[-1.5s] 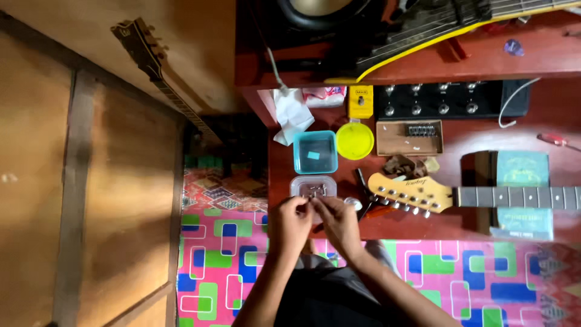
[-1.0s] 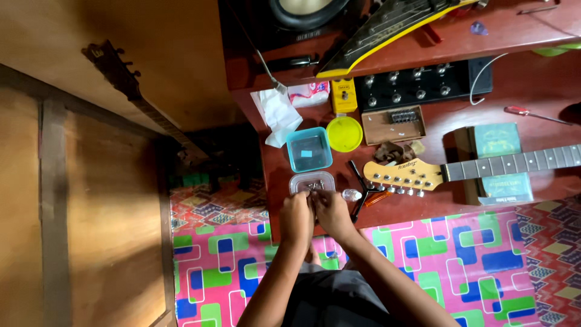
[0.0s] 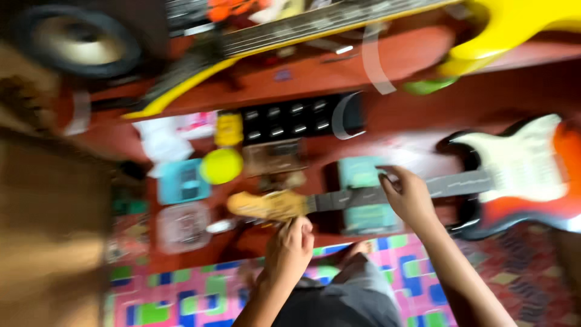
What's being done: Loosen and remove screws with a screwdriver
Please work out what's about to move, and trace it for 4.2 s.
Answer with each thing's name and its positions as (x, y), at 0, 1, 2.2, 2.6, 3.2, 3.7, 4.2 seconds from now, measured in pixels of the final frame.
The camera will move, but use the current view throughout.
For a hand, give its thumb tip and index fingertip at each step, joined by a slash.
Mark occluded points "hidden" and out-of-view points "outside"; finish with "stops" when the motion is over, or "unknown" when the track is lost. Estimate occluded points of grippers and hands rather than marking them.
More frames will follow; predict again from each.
red-handled screwdriver: (392, 174) outside outside outside outside outside outside
left hand: (305, 227)/(307, 227) (505, 211)/(504, 210) (570, 193)/(572, 192) outside outside outside outside
right hand: (379, 177)/(387, 185) outside outside outside outside outside outside

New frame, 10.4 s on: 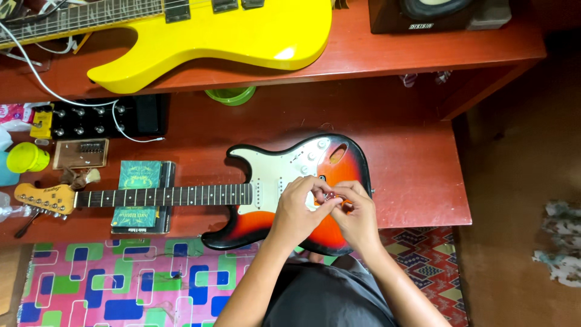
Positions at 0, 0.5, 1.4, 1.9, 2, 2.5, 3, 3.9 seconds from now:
red-handled screwdriver: (329, 195) (332, 196) (363, 170) (243, 243) (200, 249) (76, 270) (22, 249) outside
left hand: (336, 203)/(329, 194) (314, 212)/(316, 211) (307, 206)/(306, 204) (234, 232)/(237, 233) (195, 238)/(197, 241) (54, 263)/(60, 267) (14, 250)/(25, 245) outside
right hand: (328, 200)/(326, 190) (326, 201)/(324, 195) (368, 166)/(361, 159) (229, 240)/(230, 235) (187, 248)/(185, 244) (62, 271)/(65, 269) (6, 256)/(11, 253) outside

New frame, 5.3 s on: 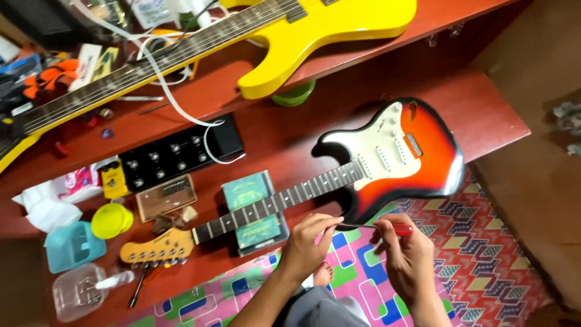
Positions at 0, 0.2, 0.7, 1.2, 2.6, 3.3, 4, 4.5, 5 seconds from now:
red-handled screwdriver: (381, 228) (394, 178) (383, 168) (391, 173) (345, 135) (338, 129) (336, 126) (340, 127) (342, 127)
sunburst electric guitar: (343, 177) (343, 177) (333, 190) (338, 198) (352, 178) stops
left hand: (330, 226)/(342, 218) (336, 205)/(339, 185) (330, 193)/(321, 171) (333, 203)/(323, 181) (325, 152)/(329, 149) (346, 125)/(344, 118) (348, 118)/(332, 123) (351, 120)/(345, 107) (350, 119)/(347, 112)
right hand: (386, 220)/(375, 227) (390, 176)/(384, 186) (338, 195)/(340, 170) (342, 204)/(345, 183) (341, 130)/(346, 140) (340, 138)/(331, 123) (333, 137)/(329, 127) (338, 139)/(334, 122) (340, 137)/(338, 124)

